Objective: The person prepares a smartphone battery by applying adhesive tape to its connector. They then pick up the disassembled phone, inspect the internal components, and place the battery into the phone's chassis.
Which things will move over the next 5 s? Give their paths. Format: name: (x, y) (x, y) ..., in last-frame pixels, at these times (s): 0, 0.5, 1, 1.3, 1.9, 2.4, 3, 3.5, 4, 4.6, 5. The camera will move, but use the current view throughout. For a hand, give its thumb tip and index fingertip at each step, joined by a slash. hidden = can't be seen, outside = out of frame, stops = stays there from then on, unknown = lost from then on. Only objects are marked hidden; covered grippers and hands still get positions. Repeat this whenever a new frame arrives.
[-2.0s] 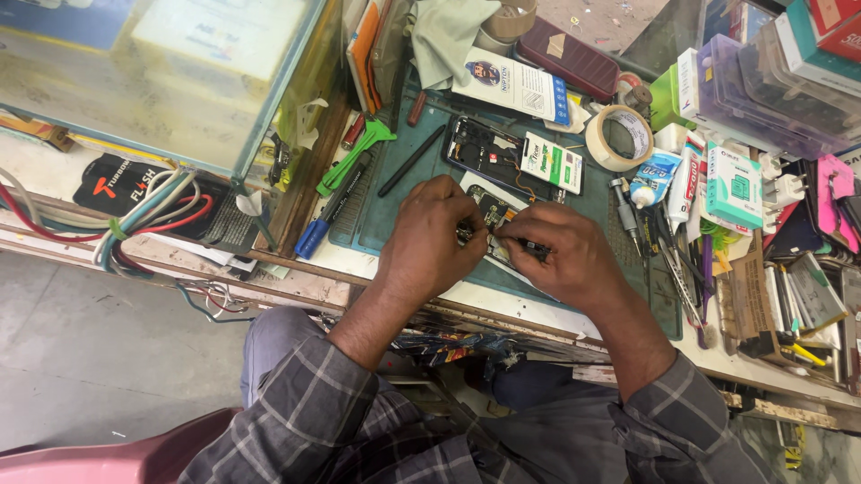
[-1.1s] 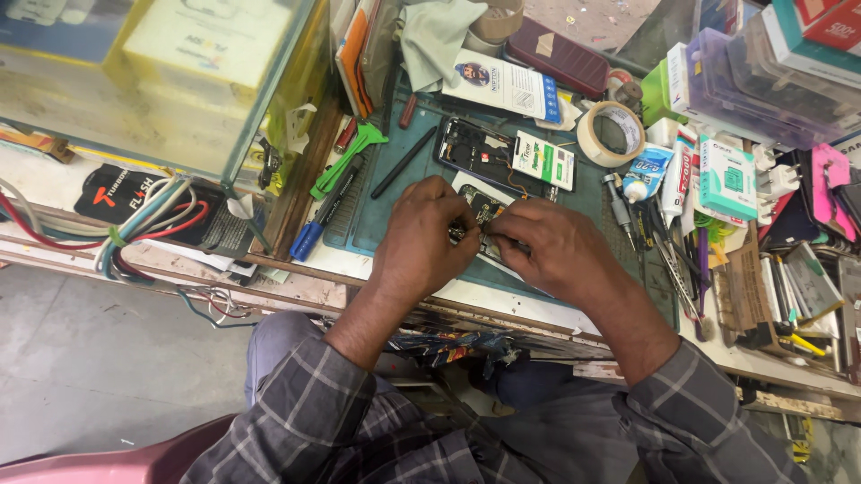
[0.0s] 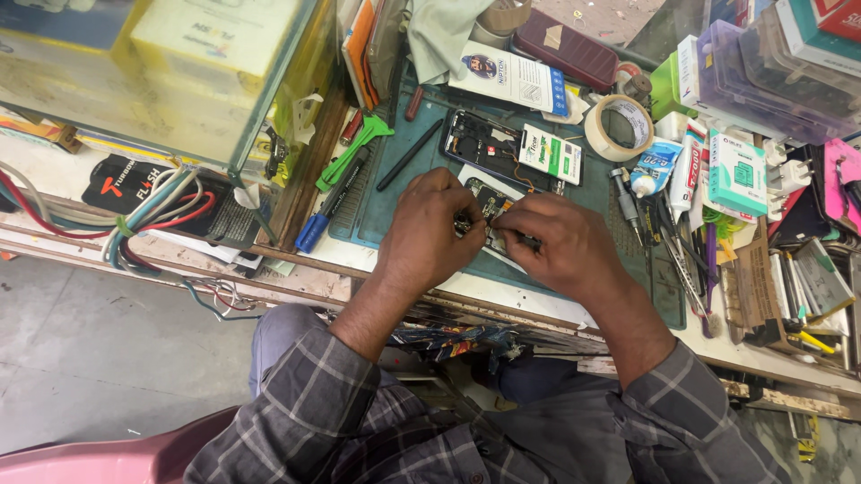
left hand: (479, 228)/(471, 221) (477, 227)/(471, 221) (477, 228)/(469, 222) (478, 226)/(470, 222) (477, 226)/(471, 221) (477, 224)/(471, 217) (483, 225)/(488, 213) (483, 224)/(480, 212) stops

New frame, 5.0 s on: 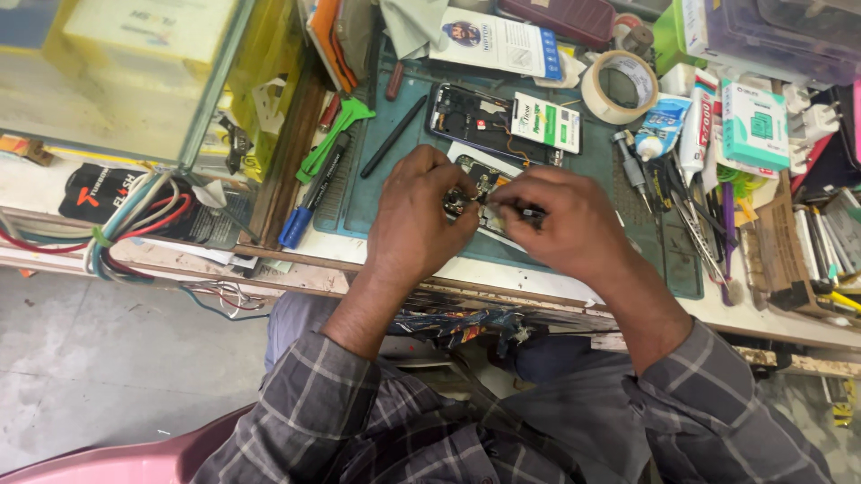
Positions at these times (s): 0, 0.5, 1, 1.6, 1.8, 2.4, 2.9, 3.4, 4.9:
right hand: (502, 214)/(497, 198) (529, 200)/(523, 188) (525, 201)/(517, 185) (501, 216)/(495, 199) (497, 217)/(493, 202) stops

